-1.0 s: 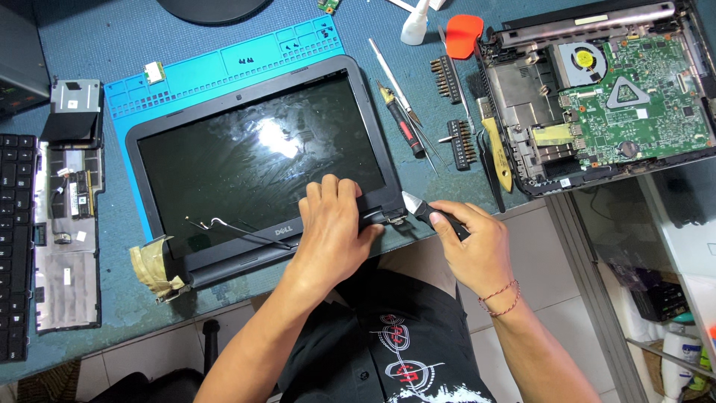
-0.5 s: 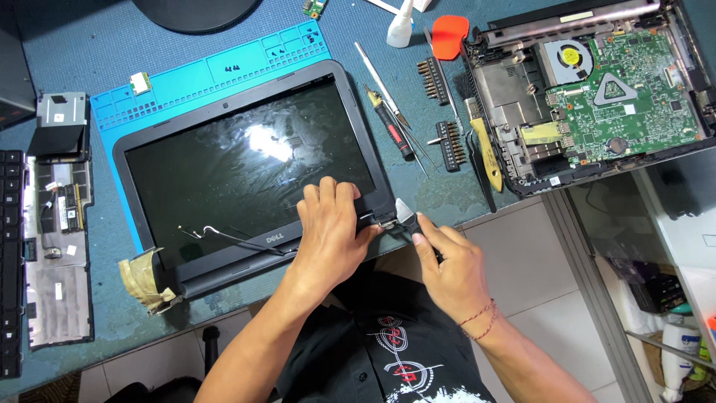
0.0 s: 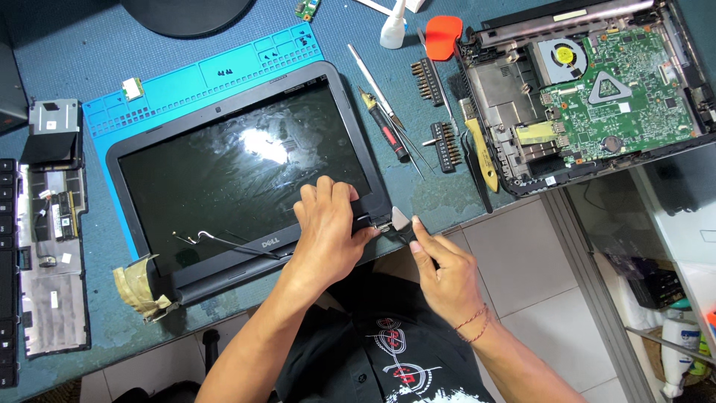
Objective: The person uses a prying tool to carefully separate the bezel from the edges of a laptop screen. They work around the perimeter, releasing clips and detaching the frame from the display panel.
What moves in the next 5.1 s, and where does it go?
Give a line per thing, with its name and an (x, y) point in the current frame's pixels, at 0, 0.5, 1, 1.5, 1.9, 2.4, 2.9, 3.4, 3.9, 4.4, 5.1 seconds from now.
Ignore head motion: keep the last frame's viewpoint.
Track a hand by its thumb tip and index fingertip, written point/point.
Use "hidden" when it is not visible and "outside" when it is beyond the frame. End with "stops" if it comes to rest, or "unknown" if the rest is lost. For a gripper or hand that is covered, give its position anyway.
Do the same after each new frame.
black-handled metal prying tool: (411, 235) (414, 235) (412, 235) (404, 247) (400, 252) (397, 256) (357, 220) (339, 216) (334, 223) (340, 218) (402, 179)
left hand: (373, 240)/(353, 204) (370, 245)/(355, 209) (369, 247)/(358, 207) (356, 267)/(357, 226) (352, 274)/(357, 234) (352, 273)/(354, 234) (323, 277)/(318, 231) (323, 279)/(315, 238) (322, 277)/(316, 241) (321, 276)/(315, 240) (324, 271)/(322, 233)
right hand: (415, 246)/(410, 224) (421, 241)/(411, 220) (418, 239)/(400, 220) (404, 246)/(388, 231) (399, 253)/(383, 236) (393, 258)/(381, 239) (365, 215)/(360, 213) (332, 219)/(338, 215) (329, 225)/(334, 217) (334, 227)/(342, 220) (410, 189)/(413, 172)

